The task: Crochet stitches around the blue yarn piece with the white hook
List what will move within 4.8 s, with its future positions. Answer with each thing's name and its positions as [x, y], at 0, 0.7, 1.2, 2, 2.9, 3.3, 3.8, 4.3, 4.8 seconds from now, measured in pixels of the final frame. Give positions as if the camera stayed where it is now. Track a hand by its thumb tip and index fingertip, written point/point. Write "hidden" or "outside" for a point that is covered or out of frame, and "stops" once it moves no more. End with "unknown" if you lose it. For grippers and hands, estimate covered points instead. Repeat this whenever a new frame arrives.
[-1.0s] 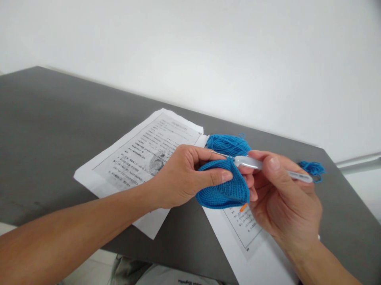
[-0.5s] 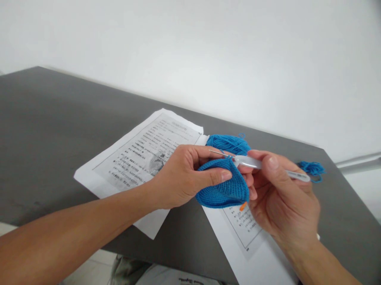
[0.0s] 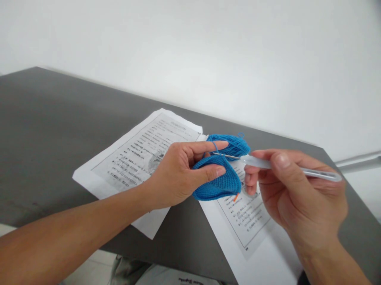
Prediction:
white crochet hook: [266, 165] [279, 172] [282, 173] [280, 176] [281, 182] [277, 182] [260, 174] [254, 169] [254, 164]
blue crocheted piece: [217, 180] [215, 182] [215, 186] [213, 181] [214, 199] [213, 212] [213, 203] [218, 194] [219, 189]
left hand: [231, 170]/[230, 145] [227, 170]/[230, 150] [224, 172]/[230, 165] [215, 166]/[217, 174] [211, 183]/[201, 196] [212, 196]/[209, 211] [219, 185]/[221, 199] [228, 181]/[236, 153] [231, 178]/[229, 140]
right hand: [271, 155]/[259, 154] [287, 159]/[275, 166] [290, 149]/[269, 168] [271, 159]/[264, 169] [270, 163]/[266, 174] [272, 153]/[267, 186] [261, 153]/[254, 178] [263, 155]/[250, 164] [267, 157]/[249, 156]

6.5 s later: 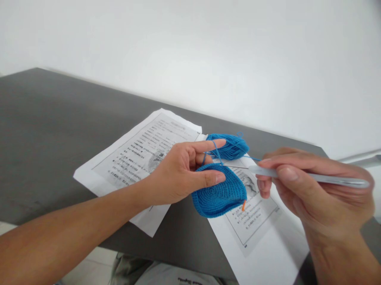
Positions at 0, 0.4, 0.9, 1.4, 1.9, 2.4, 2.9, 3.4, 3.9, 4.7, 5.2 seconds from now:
white crochet hook: [275, 173] [277, 178] [279, 189] [252, 191] [244, 184] [218, 159] [215, 160] [222, 169] [248, 163] [233, 185] [228, 166]
blue crocheted piece: [219, 192] [218, 186] [215, 178] [211, 168] [208, 166] [203, 173] [202, 169] [202, 169] [203, 170] [201, 166] [202, 165]
left hand: [236, 179]/[225, 142] [230, 177]/[224, 139] [218, 168]/[217, 133] [213, 165]/[221, 131] [221, 162]/[218, 129] [224, 156]/[216, 130] [216, 153]/[211, 131] [207, 161]/[218, 147] [212, 159]/[219, 145] [222, 149]/[215, 130] [219, 151]/[214, 126]
right hand: [278, 174]/[273, 163] [265, 171]/[265, 164] [248, 178]/[240, 174] [230, 181]/[228, 176] [230, 181]/[225, 172] [228, 189]/[209, 167] [228, 190]/[210, 168] [243, 190]/[224, 182] [248, 158]/[239, 156] [218, 175]/[211, 160] [226, 176]/[220, 157]

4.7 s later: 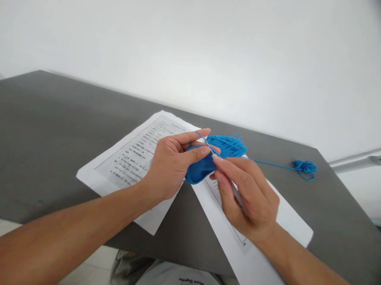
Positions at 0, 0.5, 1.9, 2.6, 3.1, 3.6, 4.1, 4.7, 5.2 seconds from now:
white crochet hook: [231, 184] [227, 166] [239, 166] [260, 182] [240, 175] [258, 188] [259, 192] [264, 195] [266, 187]
blue crocheted piece: [201, 166] [202, 166] [193, 172] [189, 175] [191, 175] [188, 177] [185, 180] [185, 182] [186, 183]
left hand: [220, 150]/[214, 132] [218, 152]/[213, 129] [215, 159]/[215, 149] [210, 168]/[213, 162] [211, 164]/[214, 159] [210, 169]/[211, 165] [202, 176]/[207, 173] [202, 179]/[203, 178] [204, 181]/[203, 180]
right hand: [217, 175]/[211, 160] [224, 175]/[219, 157] [241, 181]/[236, 170] [239, 180]/[237, 169] [227, 173]/[225, 162] [240, 182]/[231, 177] [239, 186]/[231, 185] [241, 192]/[228, 188] [241, 188]/[241, 177]

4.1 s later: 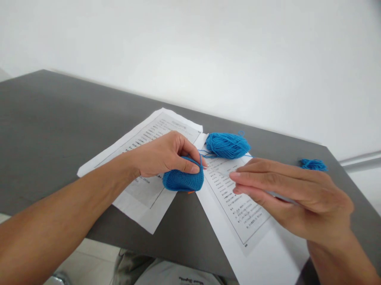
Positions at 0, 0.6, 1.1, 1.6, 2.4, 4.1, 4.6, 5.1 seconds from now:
white crochet hook: [262, 190] [268, 194] [270, 185] [249, 163] [231, 160] hidden [210, 147] [214, 149]
blue crocheted piece: [184, 177] [184, 180] [185, 181] [192, 176] [202, 179] hidden hidden [201, 166]
left hand: [202, 174]/[207, 170] [201, 177]/[203, 175] [203, 179]/[203, 177] [209, 171]/[208, 168] [227, 173]/[216, 173] unknown
right hand: [241, 185]/[232, 183] [243, 191]/[228, 186] [242, 186]/[242, 174] [254, 153]/[243, 157] [236, 156]/[230, 154] unknown

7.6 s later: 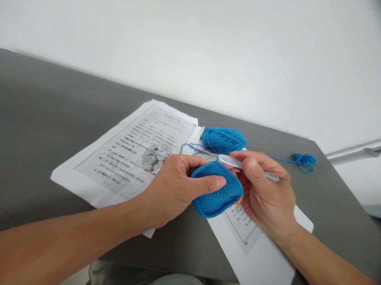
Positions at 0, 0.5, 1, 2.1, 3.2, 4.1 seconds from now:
white crochet hook: [238, 165] [237, 168] [237, 170] [244, 177] [263, 175] [281, 186]
blue crocheted piece: [217, 193] [216, 196] [213, 194] [217, 200] [215, 202] [214, 196]
left hand: [236, 187]/[221, 183] [231, 191]/[222, 182] [230, 185]/[226, 176] [229, 191]/[212, 137] [236, 181]/[216, 139] [225, 179]/[203, 131]
right hand: [248, 160]/[236, 156] [235, 171]/[235, 157] [238, 168]/[235, 162] [239, 182]/[238, 166] [267, 173]/[251, 167] [264, 181]/[265, 172]

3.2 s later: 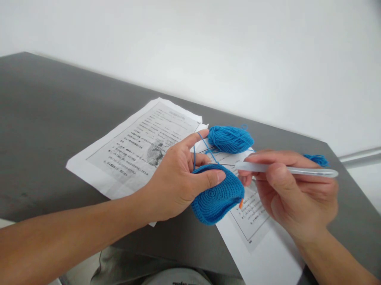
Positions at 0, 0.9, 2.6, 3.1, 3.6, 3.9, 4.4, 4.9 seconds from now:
white crochet hook: [265, 168] [283, 178] [261, 184] [223, 164] [223, 165] [223, 165] [224, 168] [222, 165]
blue crocheted piece: [217, 195] [216, 189] [212, 182] [209, 182] [208, 182] stops
left hand: [238, 174]/[220, 135] [228, 173]/[207, 127] [242, 162]/[210, 121] [237, 153]/[209, 127] [231, 154]/[215, 128] [238, 156]/[207, 124] [230, 158]/[207, 121] [238, 155]/[212, 126]
right hand: [269, 165]/[254, 160] [266, 173]/[267, 164] [240, 177]/[240, 167] [238, 197]/[211, 172] unknown

